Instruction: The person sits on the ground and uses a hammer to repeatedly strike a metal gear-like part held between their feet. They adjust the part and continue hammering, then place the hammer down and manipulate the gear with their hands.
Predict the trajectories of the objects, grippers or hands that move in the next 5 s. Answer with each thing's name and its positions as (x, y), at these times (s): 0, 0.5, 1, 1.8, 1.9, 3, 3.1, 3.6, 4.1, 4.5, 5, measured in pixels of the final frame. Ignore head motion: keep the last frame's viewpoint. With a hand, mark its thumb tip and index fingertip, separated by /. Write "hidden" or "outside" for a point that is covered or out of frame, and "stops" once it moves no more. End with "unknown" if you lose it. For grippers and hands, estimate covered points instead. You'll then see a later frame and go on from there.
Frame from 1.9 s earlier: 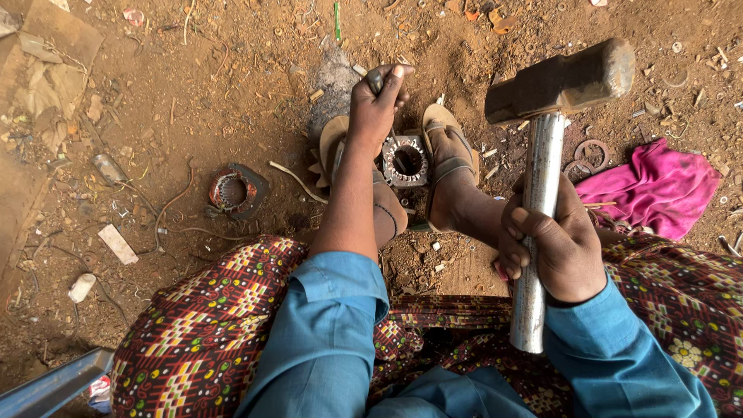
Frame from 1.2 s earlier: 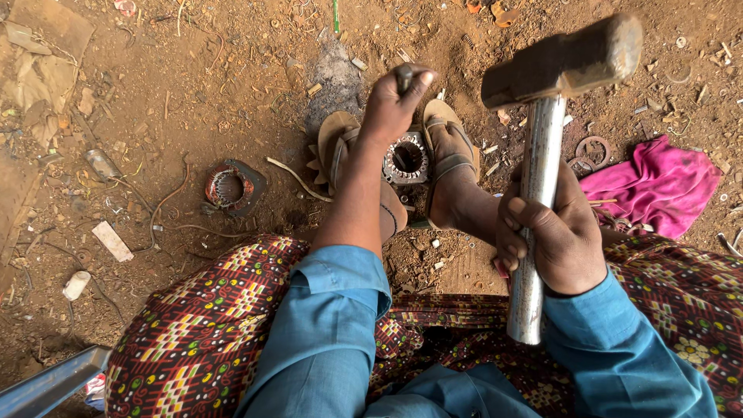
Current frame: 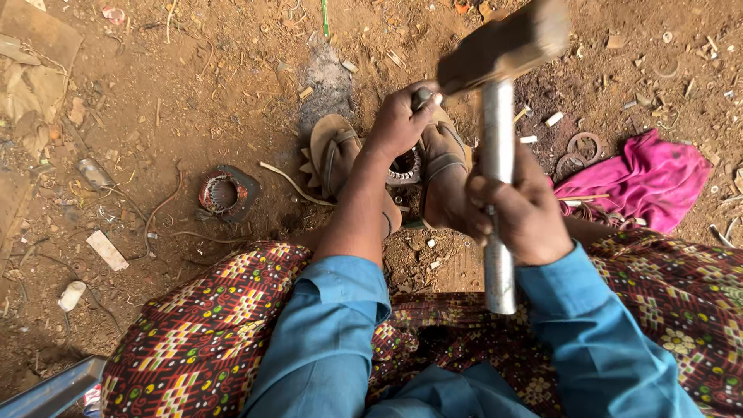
sledge hammer with steel handle: (498, 125) (554, 115) (562, 117) (460, 123) (470, 107) (525, 114) (530, 106) (536, 99) (467, 118) (463, 123) (567, 91)
thin metal punch: (417, 107) (428, 108) (404, 91) (411, 95) (412, 95) (404, 98) (403, 94) (407, 92) (414, 103) (408, 98) (399, 91)
left hand: (438, 101)/(438, 85) (443, 104)/(451, 96) (425, 79)/(437, 74) (433, 87)/(431, 90) (426, 92)/(438, 86) (427, 78)/(438, 72) (426, 85)/(437, 75) (427, 84)/(439, 77) (429, 101)/(425, 107) (434, 96)/(429, 99) (426, 76)/(432, 70)
right hand: (479, 188)/(485, 164) (519, 179)/(524, 144) (527, 177)/(534, 140) (450, 165)/(449, 116) (457, 163)/(460, 119) (500, 165)/(503, 140) (503, 165)/(509, 141) (507, 159)/(513, 133) (452, 166)/(452, 134) (450, 173)/(443, 120) (531, 158)/(536, 124)

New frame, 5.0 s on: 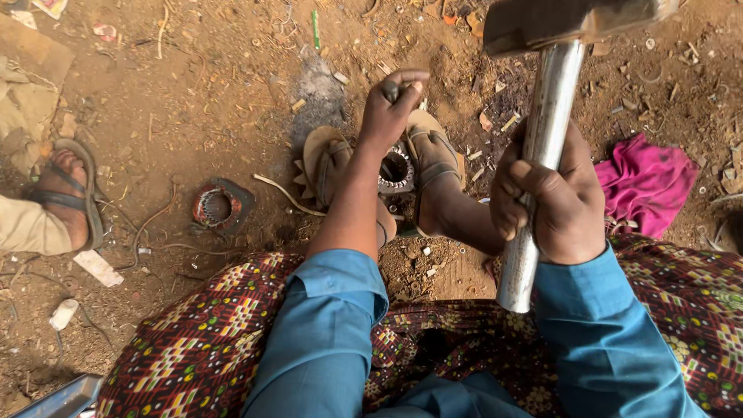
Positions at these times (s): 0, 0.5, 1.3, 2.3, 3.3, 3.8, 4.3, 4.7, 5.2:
sledge hammer with steel handle: (553, 104) (559, 101) (468, 131) (511, 130) (526, 123) (526, 123) (449, 146) (443, 151) (581, 195)
thin metal punch: (391, 101) (415, 106) hidden (378, 100) (390, 104) (392, 106) (388, 113) (385, 118) (382, 124)
left hand: (417, 86)/(424, 80) (435, 94)/(448, 95) (438, 107)/(434, 114) (400, 94)/(405, 82) (413, 99)/(419, 93) (414, 100)/(421, 94) (420, 118)/(418, 124) (420, 124)/(418, 121) (407, 98)/(419, 99)
right hand: (520, 170)/(525, 136) (518, 171)/(527, 132) (453, 173)/(451, 143) (489, 190)/(491, 158) (499, 187)/(501, 153) (497, 189)/(502, 154) (434, 187)/(430, 157) (429, 192)/(427, 165) (570, 256)/(555, 231)

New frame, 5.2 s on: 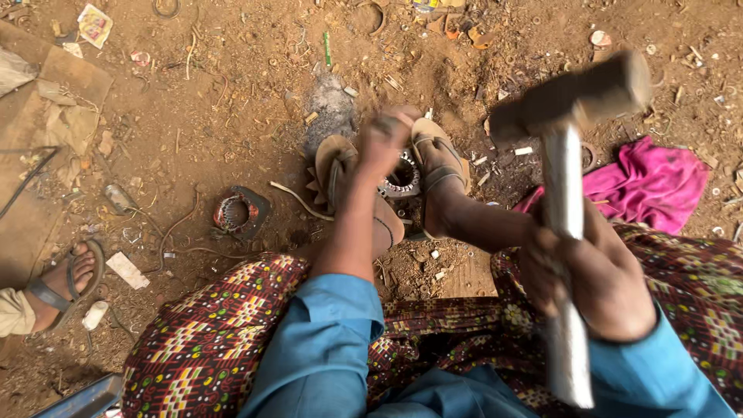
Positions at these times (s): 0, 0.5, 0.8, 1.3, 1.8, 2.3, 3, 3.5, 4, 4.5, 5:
sledge hammer with steel handle: (562, 186) (519, 269) (516, 268) (484, 168) (450, 149) (510, 180) (537, 185) (548, 176) (469, 192) (468, 181) (551, 175)
thin metal punch: (383, 131) (358, 126) (366, 128) (391, 141) (396, 143) (388, 140) (396, 134) (407, 137) (432, 150) (457, 162) (482, 175)
left hand: (405, 105)/(417, 106) (383, 115)/(388, 100) (391, 118)/(397, 106) (412, 130)/(418, 124) (415, 136)/(417, 126) (410, 129)/(414, 122) (417, 126)/(420, 113) (426, 133)/(438, 128) (451, 155)/(449, 148) (450, 149)/(450, 139) (462, 148)/(474, 143)
right hand: (554, 244)/(541, 221) (518, 309)/(508, 283) (514, 314)/(501, 280) (470, 241)/(477, 172) (442, 206)/(439, 159) (493, 231)/(491, 209) (521, 231)/(515, 209) (526, 228)/(522, 198) (451, 228)/(455, 208) (459, 224)/(459, 205) (536, 219)/(534, 201)

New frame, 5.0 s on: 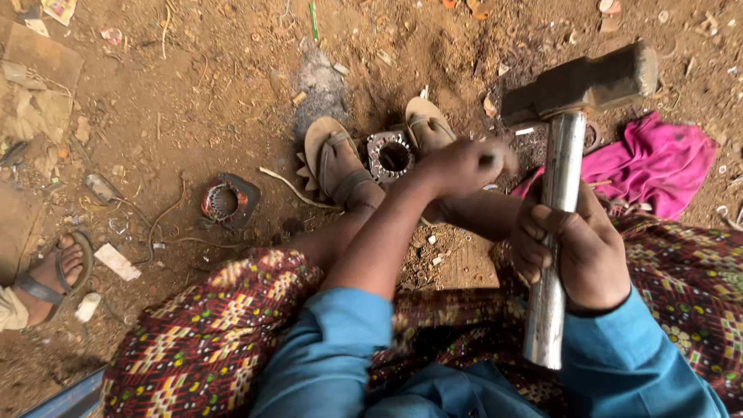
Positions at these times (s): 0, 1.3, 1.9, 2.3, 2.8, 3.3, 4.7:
sledge hammer with steel handle: (563, 168) (481, 177) (501, 169) (494, 173) (527, 187) (542, 173) (566, 161)
thin metal punch: (485, 164) hidden (433, 139) (428, 134) (389, 110) (415, 138) (369, 63)
left hand: (464, 135)/(477, 129) (450, 129)/(450, 125) (452, 140)/(461, 133) (449, 138)/(443, 136) (414, 100)/(427, 86) (435, 136)/(446, 138) (386, 48)/(381, 49)
right hand: (546, 216)/(543, 196) (467, 220)/(466, 194) (484, 227)/(488, 195) (482, 224)/(481, 198) (512, 225)/(508, 203) (517, 227)/(520, 197) (545, 210)/(548, 189)

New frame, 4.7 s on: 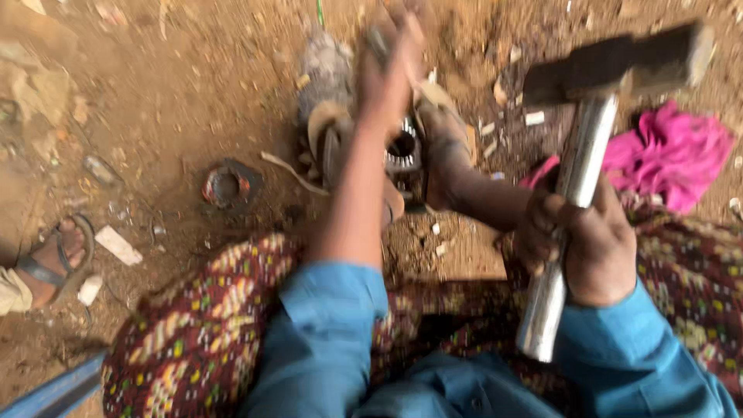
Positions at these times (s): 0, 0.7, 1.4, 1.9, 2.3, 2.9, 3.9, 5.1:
sledge hammer with steel handle: (583, 157) (570, 169) (533, 116) (500, 109) (491, 146) (536, 166) (457, 129) (550, 154)
thin metal punch: (378, 51) (383, 77) (417, 98) (420, 105) (418, 111) (392, 63) hidden (412, 77)
left hand: (397, 35)/(392, 37) (407, 65)/(417, 55) (438, 92)/(449, 77) (435, 99)/(450, 82) (436, 100)/(427, 105) (428, 51)/(431, 25) (429, 104)/(426, 105) (431, 55)/(428, 68)
right hand: (559, 207)/(562, 186) (547, 218)/(549, 190) (501, 186)/(512, 158) (479, 174)/(489, 129) (476, 199)/(478, 171) (517, 203)/(518, 181) (441, 179)/(437, 150) (529, 204)/(525, 176)

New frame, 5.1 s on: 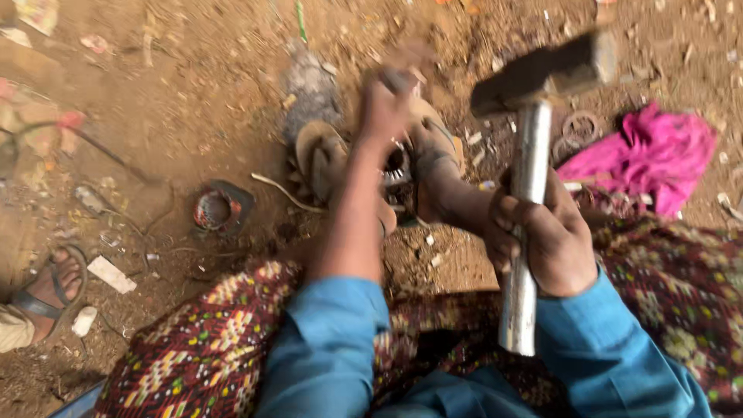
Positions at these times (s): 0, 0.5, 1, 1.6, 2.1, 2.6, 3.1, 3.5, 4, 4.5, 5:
sledge hammer with steel handle: (531, 159) (542, 152) (524, 111) (473, 133) (529, 152) (535, 167) (523, 165) (496, 110) (554, 180) (539, 267) (511, 279)
thin metal punch: (395, 87) (384, 84) (420, 99) (426, 101) (431, 102) (383, 64) (385, 80) (401, 94) (415, 111) outside (247, 243)
left hand: (412, 64)/(410, 77) (409, 67)/(421, 56) (435, 95)/(448, 93) (447, 99)/(446, 101) (453, 97)/(458, 92) (409, 43)/(420, 42) (413, 66)/(421, 51) (424, 85)/(431, 73) (422, 114)/(431, 106) outside (294, 211)/(283, 158)
right hand: (513, 209)/(508, 182) (520, 204)/(518, 175) (492, 179)/(504, 151) (459, 177)/(464, 159) (505, 194)/(505, 167) (521, 199)/(513, 181) (504, 205)/(501, 181) (466, 177)/(479, 133) (538, 218)/(535, 202) (542, 313)/(530, 290) (516, 305)/(510, 302)

